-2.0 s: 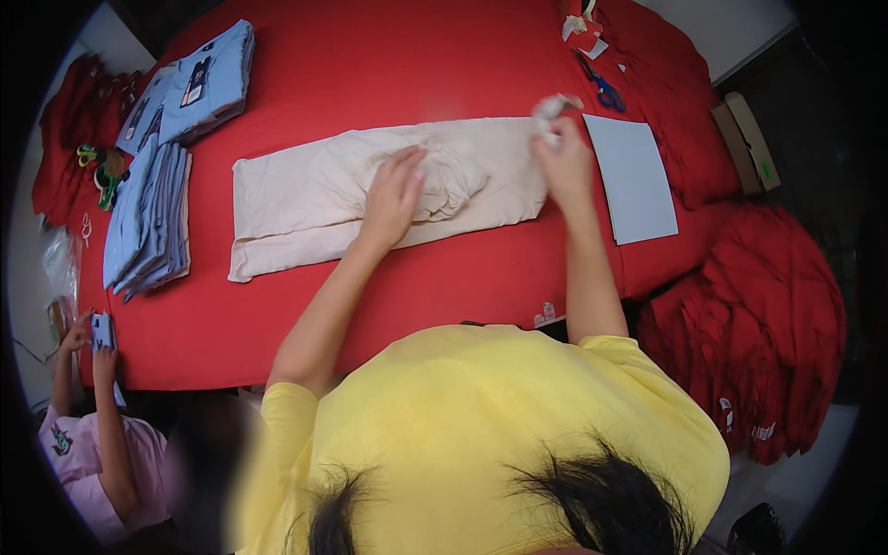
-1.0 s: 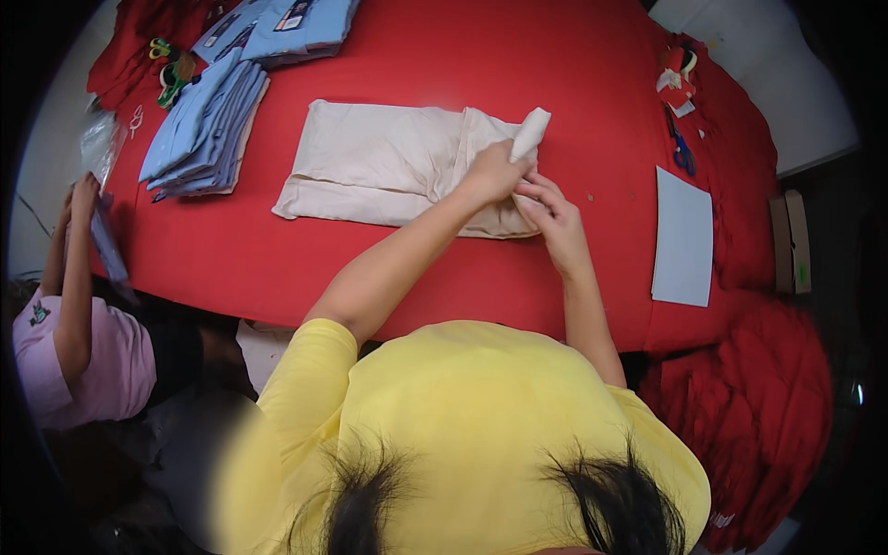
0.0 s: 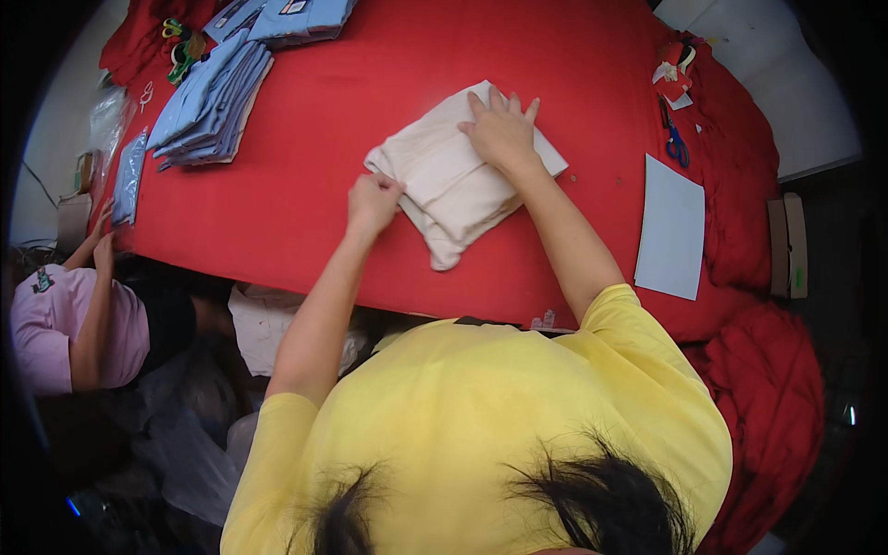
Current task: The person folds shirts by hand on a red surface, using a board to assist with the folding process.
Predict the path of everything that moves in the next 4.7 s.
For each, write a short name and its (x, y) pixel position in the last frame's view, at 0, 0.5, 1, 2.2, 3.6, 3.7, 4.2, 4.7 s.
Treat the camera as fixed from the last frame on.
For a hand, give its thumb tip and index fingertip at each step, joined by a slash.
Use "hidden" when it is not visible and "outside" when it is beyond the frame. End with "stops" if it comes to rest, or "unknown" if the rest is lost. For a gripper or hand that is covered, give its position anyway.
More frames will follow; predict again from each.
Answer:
cream button-up shirt: (458, 173) (513, 160) (511, 172) (510, 173) (478, 190) stops
left hand: (404, 187)/(398, 193) (447, 203)/(436, 187) (450, 204)/(440, 193) (449, 220)/(431, 201) (441, 160)/(446, 148) (451, 147)/(459, 140) (466, 148)/(461, 139) (463, 156)/(462, 149)
right hand: (458, 124)/(473, 95) (472, 205)/(469, 176) (553, 219)/(557, 210) (541, 242)/(568, 237) (533, 128)/(545, 113) (534, 130)/(545, 115) (485, 141)/(489, 134) (523, 102)/(524, 110)

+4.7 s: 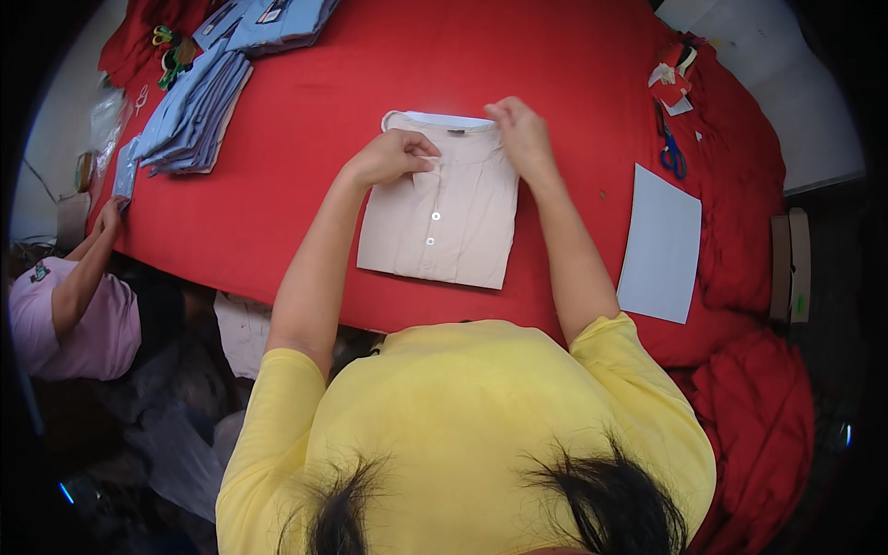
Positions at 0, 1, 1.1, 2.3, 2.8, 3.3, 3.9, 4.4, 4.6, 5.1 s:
cream button-up shirt: (440, 204) (442, 195) (436, 197) (272, 144) stops
cream button-up shirt: (243, 333) (243, 333) (243, 333) (243, 333) (243, 333) (280, 322) (239, 347) (208, 418) (209, 451) (219, 550)
left hand: (431, 166)/(432, 159) (401, 133)/(406, 102) (396, 136)/(405, 105) (285, 210)/(281, 186) (274, 318)/(260, 314) (271, 355)/(275, 366) (256, 359)/(264, 352) (140, 351)/(135, 338) (136, 344)/(130, 327) (115, 380)/(116, 370)
right hand: (495, 107)/(499, 115) (514, 168)/(517, 137) (508, 166)/(504, 141) (637, 244)/(661, 232) (654, 246)/(672, 230) (436, 275)/(429, 254) (291, 346)/(288, 337) (310, 364)/(291, 352) (401, 413)/(395, 401) (619, 509)/(611, 500)

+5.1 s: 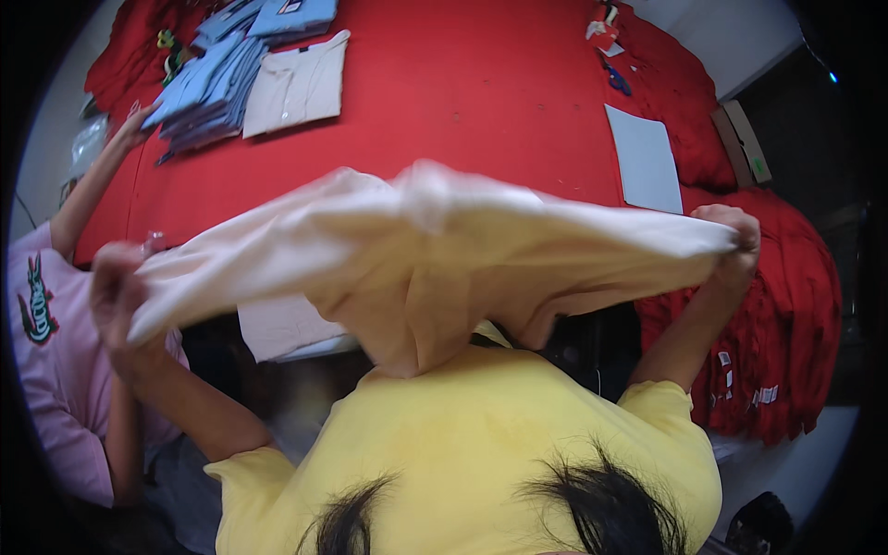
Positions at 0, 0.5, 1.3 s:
cream button-up shirt: (423, 250) (492, 10) (515, 123)
left hand: (145, 260)/(152, 244) (266, 18)/(281, 6) (343, 120)/(347, 122)
right hand: (710, 236)/(699, 225) (675, 97)/(664, 70) (664, 171)/(658, 155)

